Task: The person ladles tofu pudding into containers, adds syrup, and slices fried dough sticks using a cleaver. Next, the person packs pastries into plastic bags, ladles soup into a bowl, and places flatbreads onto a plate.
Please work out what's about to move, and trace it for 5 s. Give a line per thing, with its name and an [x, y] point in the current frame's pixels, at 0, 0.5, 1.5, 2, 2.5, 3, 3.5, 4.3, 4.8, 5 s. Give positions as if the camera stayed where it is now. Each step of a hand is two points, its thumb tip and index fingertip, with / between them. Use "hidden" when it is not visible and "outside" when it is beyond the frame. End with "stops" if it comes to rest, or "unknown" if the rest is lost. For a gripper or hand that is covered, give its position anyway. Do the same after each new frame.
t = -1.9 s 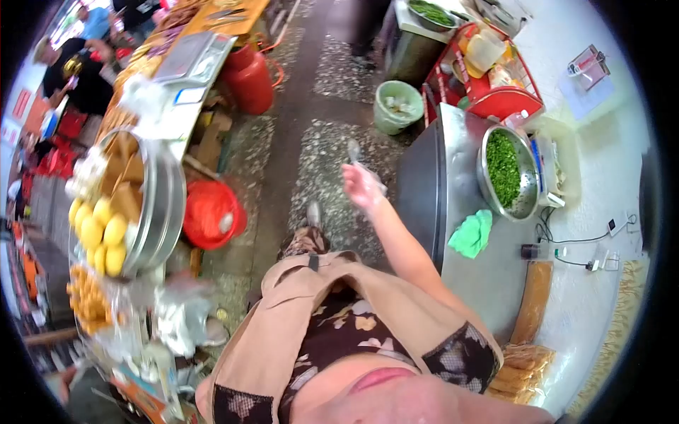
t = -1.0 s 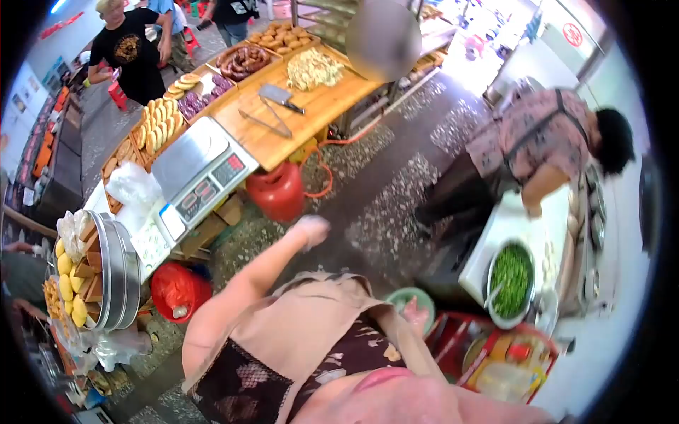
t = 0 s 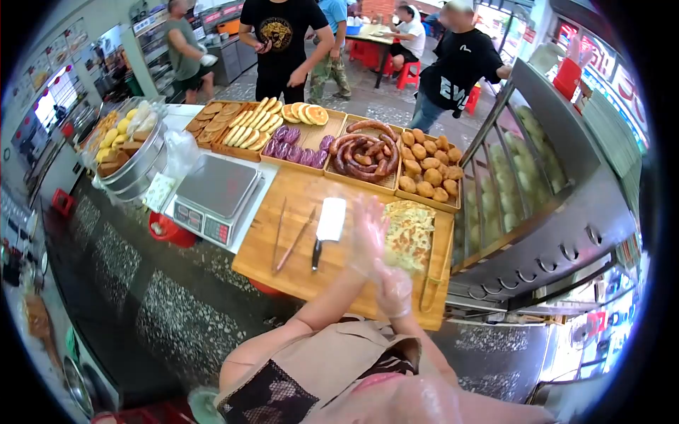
clear round plastic container: hidden hidden hidden hidden [29, 228] [29, 228] [29, 228] [27, 224] [39, 178] [49, 164]
left hand: [356, 203]/[363, 194] [389, 220]/[389, 217] [118, 247]/[121, 245] [119, 343]/[121, 349] [55, 234]/[56, 236] [43, 232]/[43, 233] [29, 220]/[24, 226] [26, 222]/[22, 226] [34, 174]/[38, 175] [45, 160]/[47, 161]
right hand: [383, 277]/[379, 264] [411, 294]/[410, 289] [151, 247]/[153, 246] [67, 221]/[66, 220] [62, 200]/[62, 201] [39, 202]/[40, 203] [41, 194]/[41, 195] [33, 197]/[34, 198] [40, 177]/[41, 178] [49, 161]/[50, 162]

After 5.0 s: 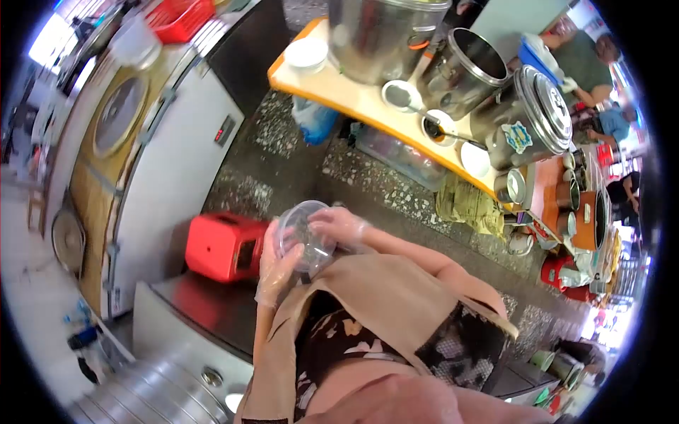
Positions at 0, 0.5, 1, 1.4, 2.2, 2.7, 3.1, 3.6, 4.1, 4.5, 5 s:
clear round plastic container: [307, 236] [300, 61] outside outside outside outside outside outside outside outside outside
wide flat metal ladle: [401, 99] [401, 99] outside outside outside outside outside outside outside outside outside
left hand: [295, 244]/[280, 221] [283, 45]/[290, 57] outside outside outside outside outside outside outside outside outside
right hand: [315, 222]/[313, 221] [419, 121]/[422, 121] [438, 9]/[443, 13] outside outside outside outside outside outside outside outside

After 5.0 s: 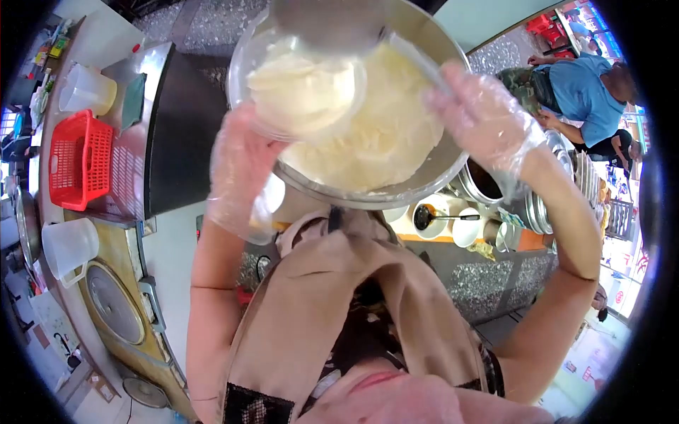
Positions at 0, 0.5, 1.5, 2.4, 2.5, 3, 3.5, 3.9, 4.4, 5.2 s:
clear round plastic container: [303, 85] [217, 101] [315, 124] [463, 225] [475, 237] [497, 251] [492, 249] [497, 244] [503, 243] [521, 304]
wide flat metal ladle: [339, 23] [343, 60] [361, 93] [413, 209] [429, 215] [429, 215] [429, 215] [429, 215] [429, 215] hidden
small metal sugar spoon: hidden hidden hidden [511, 241] [511, 241] [511, 236] [512, 239] [506, 235] [527, 252] [534, 293]
left hand: [241, 105]/[269, 92] [178, 136]/[197, 121] [263, 143]/[288, 125] [458, 242]/[454, 221] [478, 248]/[469, 229] [498, 251]/[492, 241] [491, 245]/[490, 239] [496, 240]/[494, 234] [503, 237]/[500, 234] [525, 302]/[522, 300]
right hand: [430, 114]/[438, 96] [380, 98]/[395, 105] [450, 162]/[472, 186] [407, 234]/[406, 235] [448, 236]/[445, 236] [513, 246]/[509, 248] [513, 241]/[509, 241] [506, 240]/[502, 240] [526, 261]/[524, 260] [487, 351]/[485, 352]

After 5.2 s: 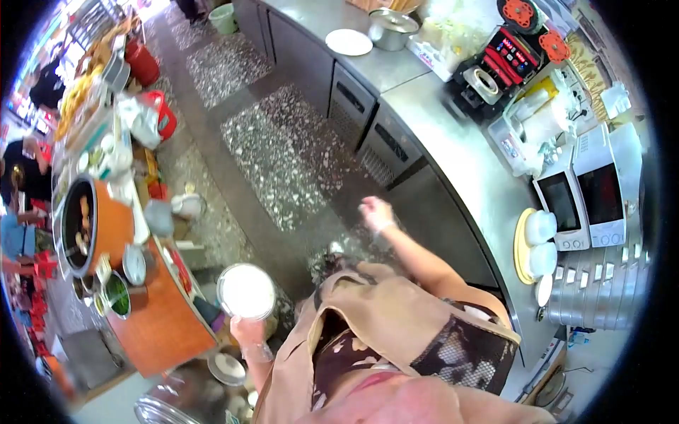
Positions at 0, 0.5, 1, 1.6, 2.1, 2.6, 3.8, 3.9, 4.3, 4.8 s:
clear round plastic container: [246, 293] [327, 67] [351, 16] [368, 15] [364, 17] [372, 18] [377, 19] stops
round steel pot lid: [394, 20] [394, 20] [416, 27] [408, 70] stops
small metal syrup ladle: hidden hidden [382, 28] [382, 28] [388, 23] [392, 21] [401, 14] [397, 19] [397, 2] outside
left hand: [240, 316]/[241, 297] [306, 73]/[314, 72] [335, 10]/[342, 18] [352, 8]/[360, 17] [349, 12]/[356, 21] [357, 14]/[362, 20] [363, 17]/[367, 22] stops
right hand: [361, 205]/[364, 201] [393, 25]/[395, 23] [414, 21]/[416, 21] [432, 58]/[439, 60] [409, 25]/[412, 32] [407, 25]/[408, 28] [405, 20]/[406, 19] [406, 23]/[408, 24] [420, 6]/[419, 10] outside

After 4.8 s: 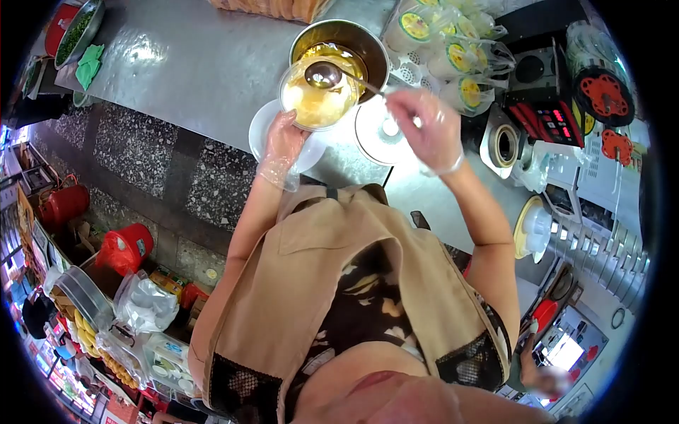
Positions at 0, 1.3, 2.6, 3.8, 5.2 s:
clear round plastic container: [319, 93] [479, 243] [507, 241] [508, 241] [502, 247]
clear plastic container lid: hidden [555, 279] [551, 250] [533, 255] [516, 266]
left hand: [292, 111]/[300, 100] [469, 232]/[468, 225] [510, 236]/[504, 226] [506, 238]/[509, 228] [499, 258]/[493, 257]
right hand: [395, 108]/[394, 97] [494, 259]/[486, 246] [536, 245]/[537, 245] [514, 239]/[516, 236] [509, 239]/[512, 238]

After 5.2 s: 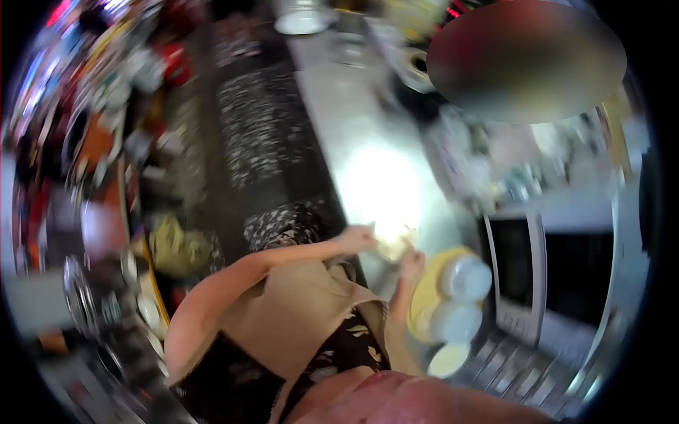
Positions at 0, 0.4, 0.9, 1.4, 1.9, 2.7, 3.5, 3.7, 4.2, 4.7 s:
clear round plastic container: [393, 240] [306, 212] [131, 210] [101, 217] [96, 204] [118, 85] [160, 5] outside outside [143, 2]
clear plastic container lid: [393, 237] [269, 225] [83, 221] [78, 208] [74, 199] [92, 72] outside outside outside outside
fried dough stick: hidden hidden hidden hidden hidden hidden [106, 53] [93, 38] outside outside
left hand: [377, 242]/[372, 239] [288, 222]/[293, 215] [123, 227]/[130, 221] [99, 225]/[105, 224] [94, 213]/[101, 212] [110, 93]/[117, 93] [110, 50]/[107, 54] [92, 36]/[87, 40] outside outside
right hand: [411, 245]/[417, 253] [330, 217]/[339, 220] [137, 198]/[140, 198] [102, 170]/[102, 169] [87, 176]/[87, 175] [118, 80]/[123, 82] [161, 1]/[164, 4] outside outside outside/[143, 1]

